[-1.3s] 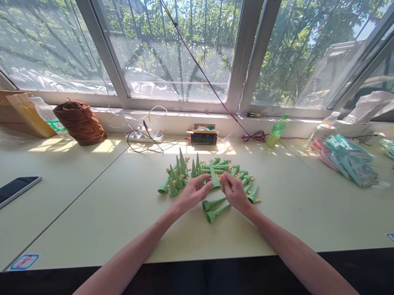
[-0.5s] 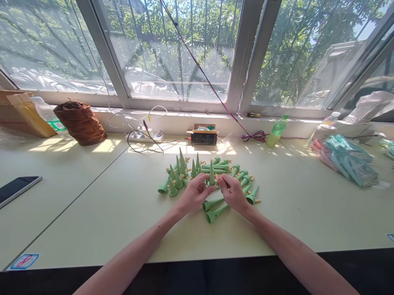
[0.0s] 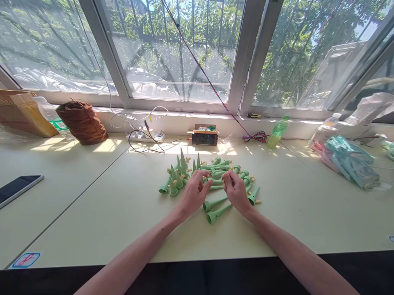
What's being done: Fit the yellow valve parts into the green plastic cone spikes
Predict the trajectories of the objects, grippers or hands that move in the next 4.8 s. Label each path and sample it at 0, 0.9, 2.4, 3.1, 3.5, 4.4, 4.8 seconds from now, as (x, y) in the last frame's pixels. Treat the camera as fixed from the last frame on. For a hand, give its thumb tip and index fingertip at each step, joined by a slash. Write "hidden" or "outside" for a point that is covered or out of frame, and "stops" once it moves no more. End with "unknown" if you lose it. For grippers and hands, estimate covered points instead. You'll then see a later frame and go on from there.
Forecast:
green plastic cone spike: (217, 175) (217, 186) (212, 183) (213, 181) (216, 177) (216, 185) (216, 181)
left hand: (212, 181)/(212, 178) (215, 182)/(210, 193) (210, 177)/(203, 195) (215, 187)/(217, 179) (210, 179)/(208, 182) (216, 185)/(212, 188) (214, 186)/(216, 182)
right hand: (224, 174)/(224, 183) (221, 177)/(225, 188) (219, 181)/(221, 190) (219, 179)/(224, 189) stops

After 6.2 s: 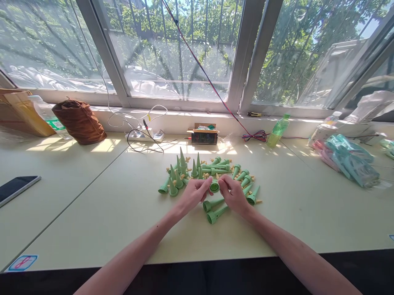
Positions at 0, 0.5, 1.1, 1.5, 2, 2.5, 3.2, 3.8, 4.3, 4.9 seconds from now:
green plastic cone spike: (214, 185) (214, 178) (216, 180) (223, 177) (215, 186) (215, 182) (214, 183) (214, 180) (217, 179) (216, 187)
yellow valve part: (219, 181) (219, 183) (219, 178) (227, 175) (218, 180) (220, 181) (219, 179) (218, 184) (222, 179) (219, 182)
left hand: (213, 178)/(207, 198) (217, 186)/(215, 182) (212, 185)/(219, 180) (211, 178)/(212, 190) (216, 183)/(205, 192) (216, 187)/(215, 183) (211, 176)/(207, 194) (218, 186)/(219, 184) (211, 178)/(210, 182) (216, 181)/(209, 193)
right hand: (219, 180)/(222, 189) (219, 179)/(224, 189) (219, 179)/(224, 189) (228, 174)/(227, 182) (220, 179)/(222, 189) (222, 177)/(224, 189) (220, 178)/(222, 188) (219, 179)/(220, 190) (223, 175)/(223, 185) (220, 178)/(223, 189)

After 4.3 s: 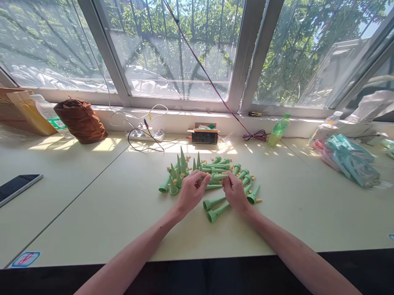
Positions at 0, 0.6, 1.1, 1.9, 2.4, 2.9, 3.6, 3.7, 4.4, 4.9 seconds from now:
green plastic cone spike: (217, 178) (216, 186) (216, 180) (216, 182) (216, 179) (216, 179) (213, 175) (214, 175) (215, 177) (215, 182)
left hand: (211, 177)/(210, 181) (216, 180)/(209, 192) (216, 185)/(219, 179) (210, 177)/(209, 193) (217, 186)/(214, 190) (216, 189)/(215, 189) (215, 183)/(216, 178) (215, 183)/(216, 178) (209, 176)/(207, 187) (214, 178)/(209, 189)

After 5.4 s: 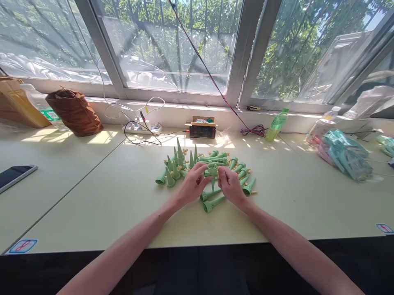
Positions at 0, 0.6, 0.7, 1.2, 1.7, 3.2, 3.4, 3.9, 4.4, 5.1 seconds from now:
green plastic cone spike: (212, 173) (209, 171) (208, 173) (211, 171) (211, 173) (211, 177) (209, 178) (205, 182) (206, 182) (202, 182)
left hand: (212, 177)/(214, 171) (204, 166)/(207, 185) (204, 166)/(204, 188) (211, 173)/(205, 185) (213, 179)/(216, 171) (211, 173)/(212, 166) (211, 171)/(211, 164) (213, 171)/(214, 168) (213, 172)/(214, 169) (209, 171)/(208, 164)
right hand: (219, 168)/(221, 181) (217, 170)/(217, 179) (215, 172)/(215, 182) (217, 169)/(220, 180) (218, 167)/(221, 180) (215, 166)/(218, 179) (214, 168)/(217, 180) (210, 172)/(214, 183) (210, 173)/(217, 183) (218, 166)/(221, 177)

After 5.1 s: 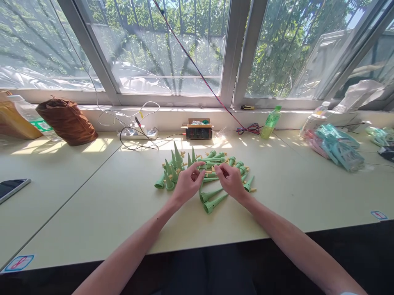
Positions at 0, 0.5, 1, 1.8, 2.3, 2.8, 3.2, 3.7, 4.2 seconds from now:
yellow valve part: (214, 169) (227, 162) (227, 160) (226, 173) (225, 173) (209, 171) stops
left hand: (207, 172)/(206, 165) (205, 173)/(205, 166) (207, 178)/(209, 171) (210, 181)/(209, 176) (208, 175)/(207, 175) (208, 172)/(208, 175) (207, 173)/(207, 179) (205, 171)/(205, 179) (204, 171)/(204, 177)
right hand: (216, 167)/(220, 177) (228, 159)/(232, 171) (228, 158)/(231, 168) (226, 173)/(229, 176) (226, 172)/(226, 176) (212, 174)/(210, 176) (211, 175)/(208, 177) (210, 175)/(207, 173) (212, 172)/(209, 173)

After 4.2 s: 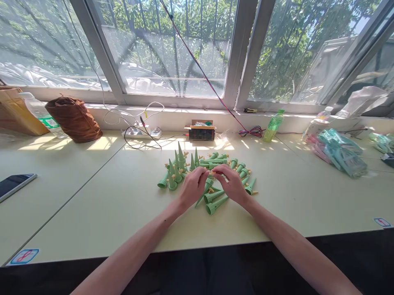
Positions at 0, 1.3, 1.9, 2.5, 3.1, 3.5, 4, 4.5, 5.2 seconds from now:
green plastic cone spike: (206, 190) (205, 187) (206, 185) (206, 185) (206, 185) (205, 173) stops
yellow valve part: (211, 173) (219, 167) (218, 167) (215, 170) (212, 172) stops
left hand: (207, 172)/(207, 178) (214, 182)/(210, 180) (205, 169)/(204, 166) (205, 168)/(203, 168) (206, 169)/(206, 168) (210, 176)/(209, 166) (210, 175)/(208, 167) (211, 176)/(208, 170) (210, 177)/(208, 171)
right hand: (215, 173)/(212, 174) (220, 167)/(218, 167) (219, 169)/(217, 170) (216, 173)/(214, 175) (213, 174)/(212, 174) (215, 173)/(213, 172) (214, 174)/(213, 173) (214, 173)/(213, 174) (213, 174)/(214, 180)

